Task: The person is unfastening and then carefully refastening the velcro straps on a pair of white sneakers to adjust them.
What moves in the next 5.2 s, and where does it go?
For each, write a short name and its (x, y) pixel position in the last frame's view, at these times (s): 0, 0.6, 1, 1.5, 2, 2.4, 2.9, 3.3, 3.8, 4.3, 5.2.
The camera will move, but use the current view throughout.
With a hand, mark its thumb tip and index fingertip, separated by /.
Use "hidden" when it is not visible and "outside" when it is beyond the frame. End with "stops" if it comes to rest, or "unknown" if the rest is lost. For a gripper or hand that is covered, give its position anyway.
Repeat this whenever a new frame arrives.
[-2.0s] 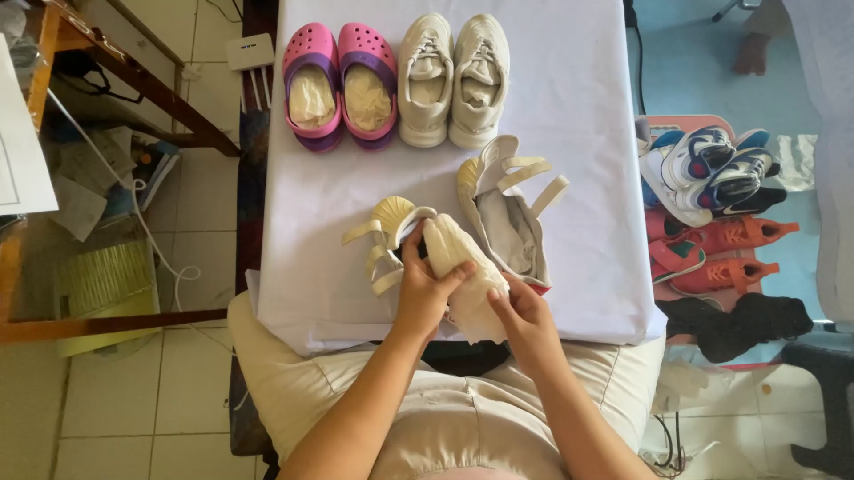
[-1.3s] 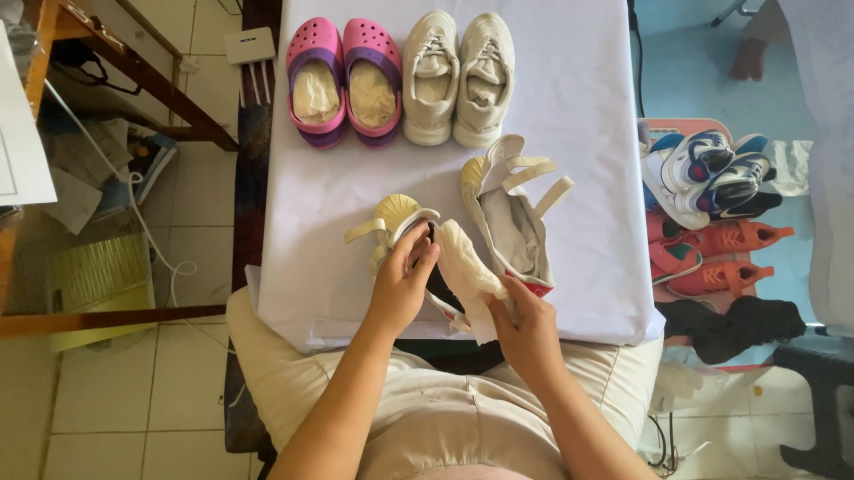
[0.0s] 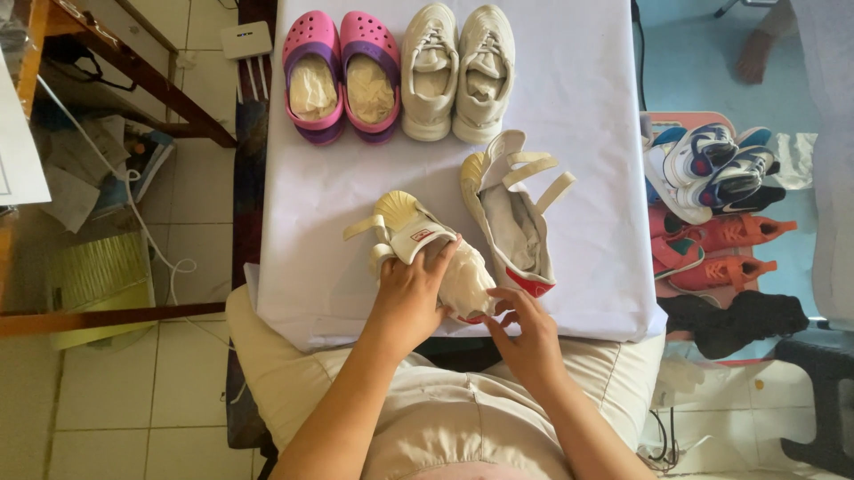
left hand: (449, 316)/(455, 242) (446, 336)/(454, 237) (445, 309)/(457, 230) (439, 311)/(453, 232) (451, 299)/(479, 252) (449, 299)/(472, 271) (445, 294)/(466, 268) (465, 294)/(466, 261) (467, 291)/(463, 278) (461, 300)/(463, 279) (492, 318)/(452, 271)
right hand: (488, 319)/(491, 292) (492, 307)/(493, 303) (491, 306)/(492, 303) (490, 306)/(488, 309) (485, 308)/(479, 306) (483, 306)/(494, 290) (484, 303)/(496, 288) (483, 305)/(493, 289) (481, 307)/(489, 291) (511, 303)/(507, 297) (513, 285)/(537, 288)

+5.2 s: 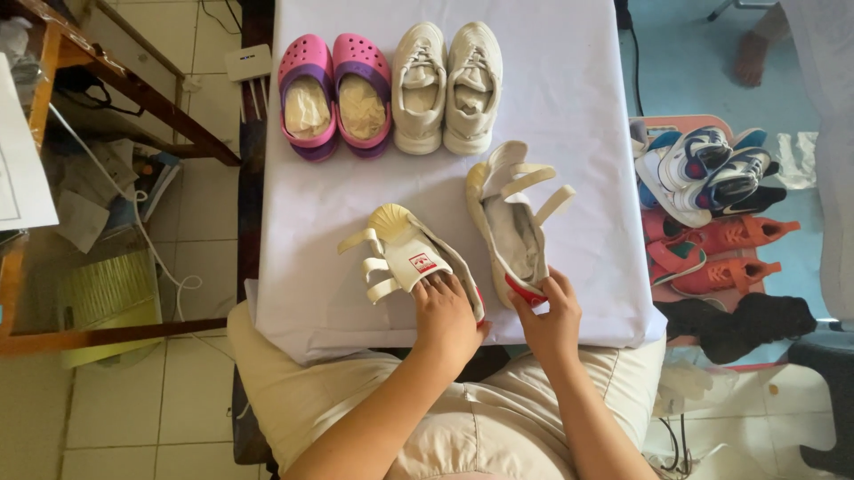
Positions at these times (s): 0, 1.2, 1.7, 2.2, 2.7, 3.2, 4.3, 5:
white velcro sneaker with red heel: (426, 264) (456, 257) (458, 257) (459, 260) (453, 263) (475, 266) (460, 270) (483, 271)
white velcro sneaker with red heel: (510, 232) (541, 231) (561, 226) stops
left hand: (489, 327)/(448, 281) (474, 342)/(477, 298) (486, 337)/(476, 281) (423, 276)/(413, 260) (462, 295)/(430, 252) (463, 294)/(434, 251) (416, 321)/(398, 280) (418, 320)/(403, 279)
right hand: (508, 293)/(532, 295) (544, 288)/(573, 270) (480, 279)/(501, 242) (477, 275)/(476, 262) (489, 281)/(480, 259) (484, 296)/(517, 257) (471, 308)/(494, 263) (498, 304)/(519, 251)

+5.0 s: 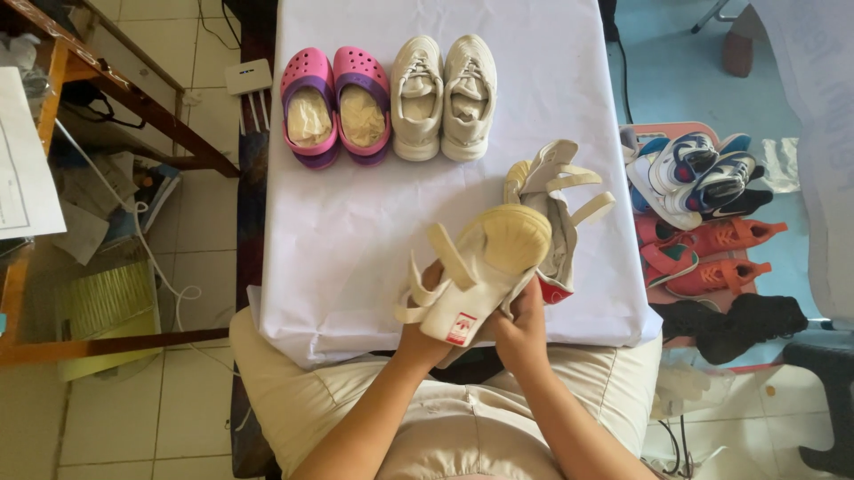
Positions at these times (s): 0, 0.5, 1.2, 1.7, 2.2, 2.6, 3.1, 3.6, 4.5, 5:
white velcro sneaker with red heel: (480, 279) (487, 282) (498, 282) (494, 279) (497, 276) (489, 276) (491, 276) (486, 280) (480, 279) (470, 272)
left hand: (417, 329)/(402, 288) (459, 310)/(439, 262) (484, 327)/(463, 267) (473, 311)/(456, 269) (466, 326)/(458, 280) (458, 306)/(452, 268) (470, 332)/(455, 271) (479, 322)/(462, 276) (479, 332)/(452, 267) (457, 294)/(446, 285)
right hand: (496, 311)/(515, 258) (497, 315)/(506, 257) (505, 304)/(513, 264) (496, 317)/(516, 255) (495, 311)/(501, 271) (486, 313)/(495, 272) (492, 312)/(496, 273) (499, 315)/(507, 265) (470, 311)/(516, 250) (476, 295)/(496, 254)

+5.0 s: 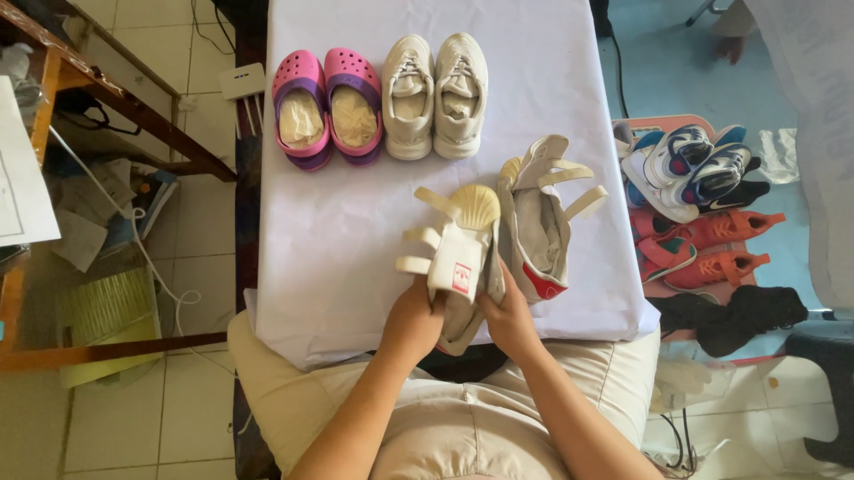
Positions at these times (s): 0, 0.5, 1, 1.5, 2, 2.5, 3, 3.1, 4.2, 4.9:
white velcro sneaker with red heel: (463, 267) (447, 266) (441, 263) (444, 266) (448, 265) stops
left hand: (450, 289)/(439, 281) (430, 280)/(419, 276) (431, 282)/(420, 265) (428, 281)/(421, 270) (428, 286)/(422, 273) (467, 283)/(476, 259) (470, 276)/(458, 240) (469, 276)/(458, 240) (472, 285)/(461, 243) (462, 297)/(457, 238)
right hand: (470, 290)/(489, 248) (464, 279)/(477, 255) (453, 282)/(433, 249) (468, 277)/(438, 263) (468, 283)/(438, 268) (467, 278)/(465, 262) (471, 297)/(494, 260) (476, 298)/(495, 261) (478, 287)/(478, 255) (477, 287)/(468, 256)

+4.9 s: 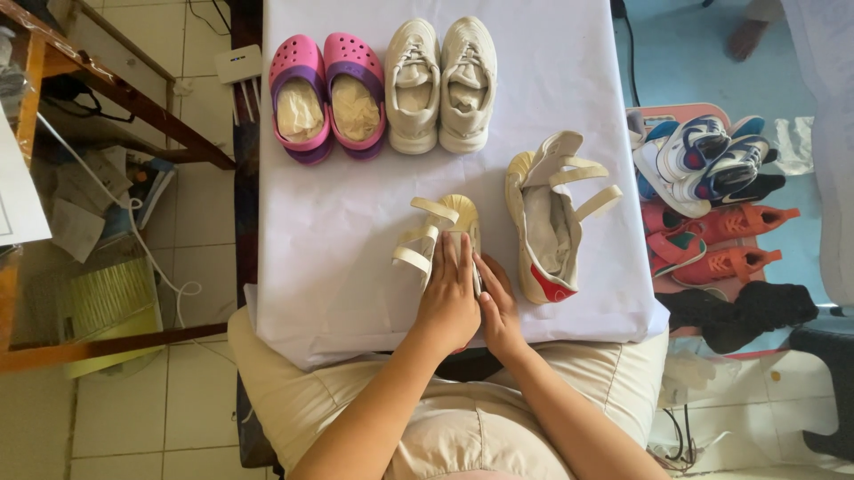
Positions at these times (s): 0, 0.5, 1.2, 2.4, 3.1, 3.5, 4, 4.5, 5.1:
white velcro sneaker with red heel: (456, 265) (454, 267) (453, 271) (463, 248) (466, 245) (447, 256) (459, 250) (469, 247) (457, 255)
left hand: (468, 299)/(463, 238) (476, 292)/(466, 247) (455, 276)/(415, 258) (404, 297)/(377, 226) (402, 266)/(389, 300) (435, 289)/(402, 314) (420, 262)/(421, 246) (485, 285)/(485, 277) (453, 265)/(449, 261)
right hand: (484, 290)/(475, 257) (475, 290)/(469, 264) (472, 264)/(472, 263) (470, 263)/(496, 206) (472, 257)/(500, 198) (460, 267)/(475, 212) (471, 262)/(486, 207) (474, 274)/(499, 209) (476, 273)/(516, 214)

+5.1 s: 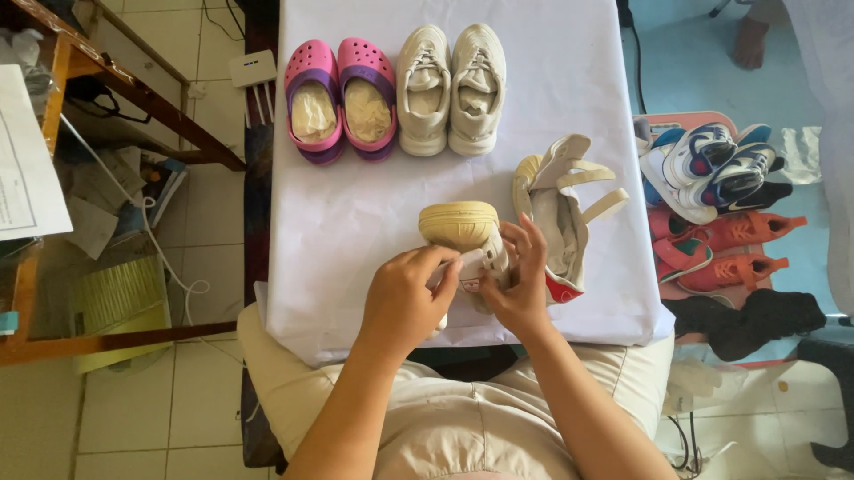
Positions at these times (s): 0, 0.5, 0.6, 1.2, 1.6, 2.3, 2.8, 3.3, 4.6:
left hand: (460, 263)/(457, 259) (475, 269)/(475, 267) (477, 267)/(477, 266) (481, 267)/(471, 265) (487, 268)/(474, 268) (491, 265)/(472, 269) (497, 269)/(480, 274) (493, 274)/(492, 270) (488, 282)/(421, 201)
right hand: (483, 274)/(522, 216) (482, 272)/(514, 261) (485, 269)/(514, 263) (501, 266)/(507, 275) (502, 267)/(508, 273) (492, 269)/(503, 273) (514, 277)/(504, 273) (513, 270)/(514, 274) (535, 263)/(527, 269)

